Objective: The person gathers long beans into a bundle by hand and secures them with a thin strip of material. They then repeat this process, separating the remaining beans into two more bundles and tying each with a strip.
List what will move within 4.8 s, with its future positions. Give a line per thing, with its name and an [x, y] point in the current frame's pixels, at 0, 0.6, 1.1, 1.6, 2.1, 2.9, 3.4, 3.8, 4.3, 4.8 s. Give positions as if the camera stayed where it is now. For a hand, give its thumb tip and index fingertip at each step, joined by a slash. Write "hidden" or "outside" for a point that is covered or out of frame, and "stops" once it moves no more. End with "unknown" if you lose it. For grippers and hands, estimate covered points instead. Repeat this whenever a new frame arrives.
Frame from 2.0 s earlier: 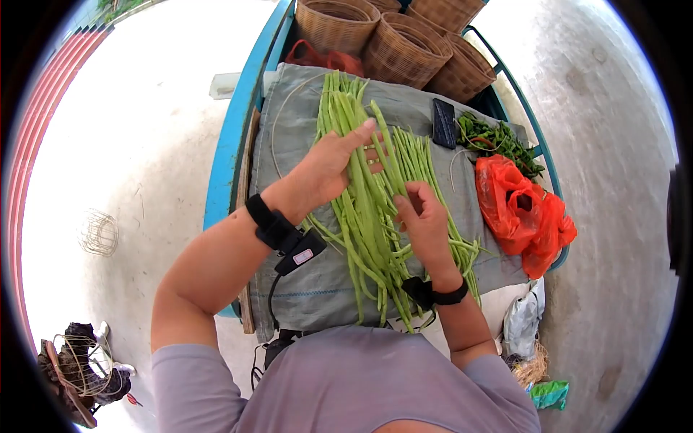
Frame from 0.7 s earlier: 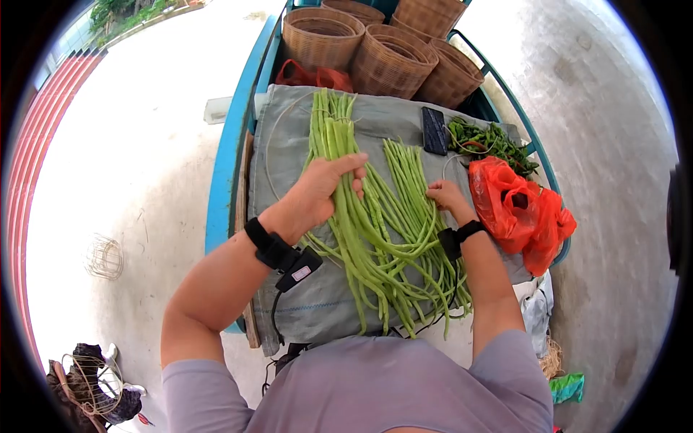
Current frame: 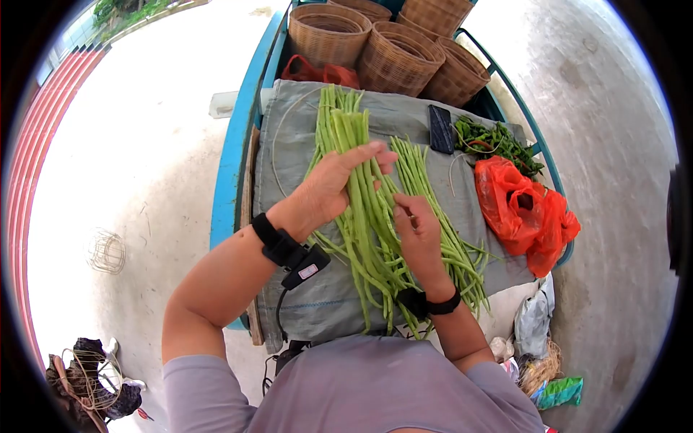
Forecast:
thick bundle of long beans: [368, 216] [362, 223] [363, 224] [362, 222] [367, 219] [369, 216] [367, 218] [364, 213] [374, 214] [351, 209]
left hand: [373, 144]/[380, 146] [372, 155]/[367, 162] [370, 157]/[369, 165] [370, 155]/[371, 157] [375, 148]/[379, 149] [382, 157]/[385, 148] [379, 155]/[379, 155] [364, 147]/[364, 153] [385, 157]/[386, 156] [363, 155]/[356, 161]
right hand: [399, 209]/[397, 198] [429, 187]/[433, 179] [429, 192]/[434, 186] [434, 175]/[432, 168] [394, 205]/[389, 197] [396, 221]/[399, 208] [385, 221]/[393, 198] [363, 235]/[383, 197] [367, 224]/[385, 192] [353, 224]/[361, 199]

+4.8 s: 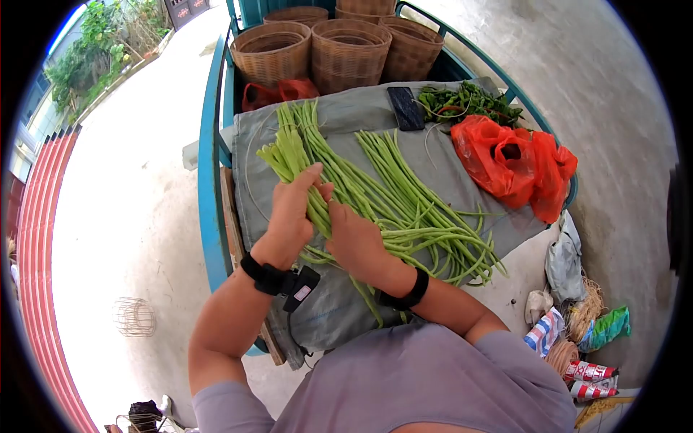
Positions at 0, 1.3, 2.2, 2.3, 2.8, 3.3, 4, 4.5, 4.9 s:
thick bundle of long beans: [324, 219] [338, 232] [345, 234] [350, 232] [348, 225] [345, 225] [342, 229] [337, 229] [349, 236]
thin pale tying strip: [426, 143] [426, 143] [426, 143] [426, 143] [435, 149] [406, 214] [324, 219] [343, 228] [351, 139]
left hand: [317, 166]/[314, 173] [320, 160]/[326, 160] [331, 169]/[332, 174] [332, 167]/[335, 174] [331, 171]/[331, 163] [336, 171]/[340, 161] [345, 186]/[343, 180] [339, 185]/[339, 176] [351, 191]/[350, 179]
right hand: [333, 231]/[333, 206] [418, 186]/[420, 180] [429, 194]/[431, 190] [440, 175]/[443, 172] [438, 158]/[438, 161] [402, 221]/[397, 217] [306, 263]/[294, 227] [333, 284]/[317, 262] [380, 131]/[365, 145]

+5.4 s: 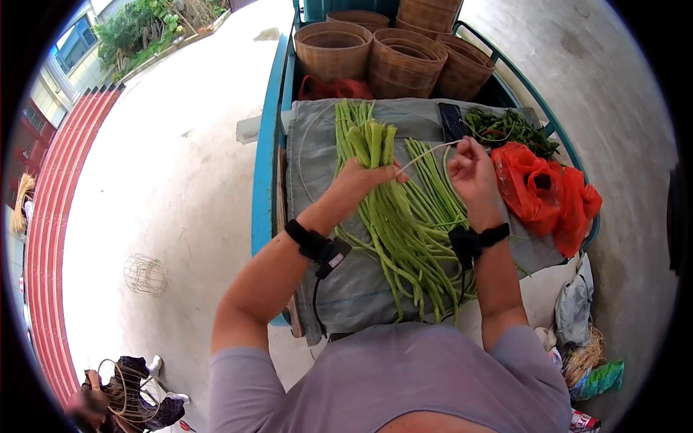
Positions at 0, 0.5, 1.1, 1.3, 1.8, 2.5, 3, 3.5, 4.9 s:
thick bundle of long beans: [391, 216] [390, 215] [388, 216] [386, 221] [389, 223] [388, 224] [413, 224] [391, 231] [389, 211]
thin pale tying strip: [429, 152] [425, 134] [417, 166] [403, 180] [392, 169] [378, 154] [394, 157] [381, 159] [382, 158]
left hand: [397, 170]/[398, 167] [397, 171]/[397, 169] [402, 174]/[403, 163] [398, 179]/[397, 178] [400, 173]/[404, 165] [405, 172]/[387, 143] [409, 180]/[397, 160] [401, 165]/[388, 143] [377, 147]/[389, 141]
right hand: [470, 140]/[464, 139] [459, 148]/[446, 147] [428, 157]/[419, 162] [407, 183]/[403, 176] [363, 153]/[361, 143] [375, 138]/[371, 134] [388, 127]/[392, 127] [369, 138]/[369, 137] [403, 168]/[399, 160]

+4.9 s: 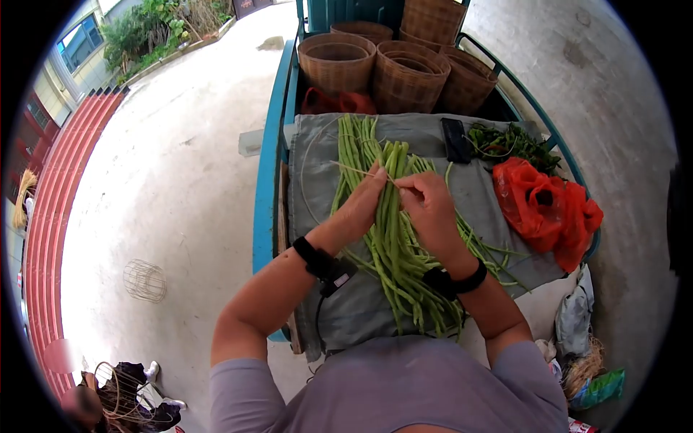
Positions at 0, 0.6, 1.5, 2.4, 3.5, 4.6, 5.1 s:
thin pale tying strip: [384, 179] [390, 180] [390, 179] [396, 183] [392, 177] [381, 189] [359, 203]
left hand: [381, 168]/[392, 161] [383, 169]/[391, 158] [386, 173]/[393, 155] [392, 176]/[400, 159] [384, 174]/[393, 161] [374, 169]/[388, 173] [375, 166]/[391, 173]
right hand: [405, 190]/[402, 182] [400, 192]/[405, 184] [404, 186]/[412, 179] [410, 193]/[407, 185] [405, 179]/[403, 169] [406, 215]/[414, 191] [417, 285]/[387, 252]

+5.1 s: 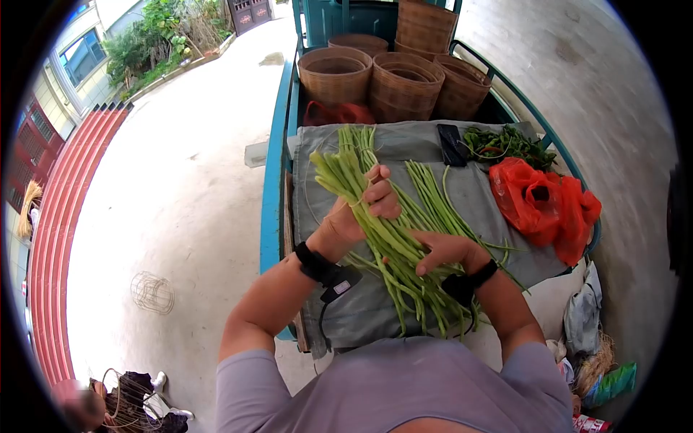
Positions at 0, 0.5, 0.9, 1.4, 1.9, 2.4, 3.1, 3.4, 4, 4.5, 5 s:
thick bundle of long beans: [392, 238] [404, 224] [400, 220] [398, 221] [408, 207] [433, 194] [415, 205] stops
thin pale tying strip: [357, 201] [376, 184] [374, 185] [370, 185] [372, 170] [408, 120] [389, 138] stops
left hand: [370, 166]/[383, 170] [326, 146]/[362, 145] [333, 147]/[362, 149] [335, 149]/[356, 152] [331, 156]/[360, 162] [365, 182]/[365, 185] [363, 178]/[361, 179] [365, 180]/[365, 181] [370, 185]/[368, 182] [372, 185]/[373, 184] [374, 187]/[376, 186]
right hand: [415, 277]/[386, 248] [414, 266]/[406, 256] [418, 256]/[407, 241] [411, 248]/[400, 230] [417, 227]/[412, 215] [415, 156]/[421, 157] [419, 173]/[424, 165] [443, 190]/[457, 201] [428, 201]/[444, 195] [433, 202]/[445, 195] [441, 206]/[450, 193]

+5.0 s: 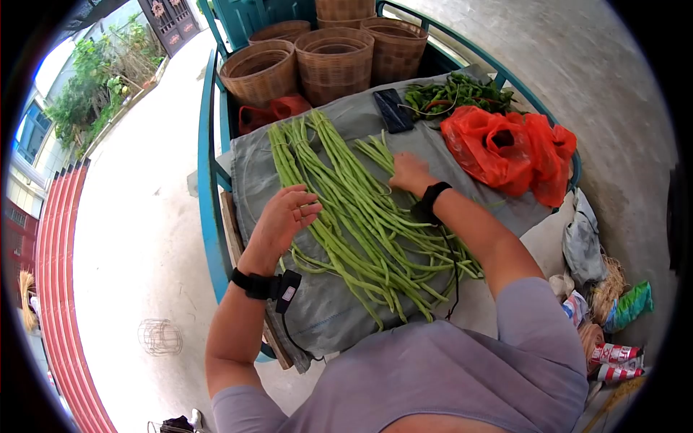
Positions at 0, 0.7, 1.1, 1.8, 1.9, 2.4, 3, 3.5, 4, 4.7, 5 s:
small bunch of long beans: hidden [444, 199] [386, 207] [360, 220] [358, 219] [360, 212] [345, 211] [348, 217] [350, 216] [342, 213] [343, 214]
left hand: [301, 190]/[306, 187] [300, 191]/[306, 185] [322, 195]/[333, 196] [292, 179]/[311, 181] [290, 179]/[309, 178] [286, 172]/[307, 164] [272, 171]/[295, 176] [283, 183]/[297, 185] [292, 178]/[304, 169] [294, 177]/[312, 169] [287, 176]/[303, 179]
right hand: [393, 181]/[400, 163] [416, 163]/[417, 156] [367, 185]/[367, 172] [397, 192]/[404, 181] [402, 188]/[408, 180] [371, 197]/[364, 184] [388, 180]/[380, 171] [412, 180]/[424, 175] [382, 205]/[381, 195] [365, 223]/[360, 212] [401, 181]/[406, 171]

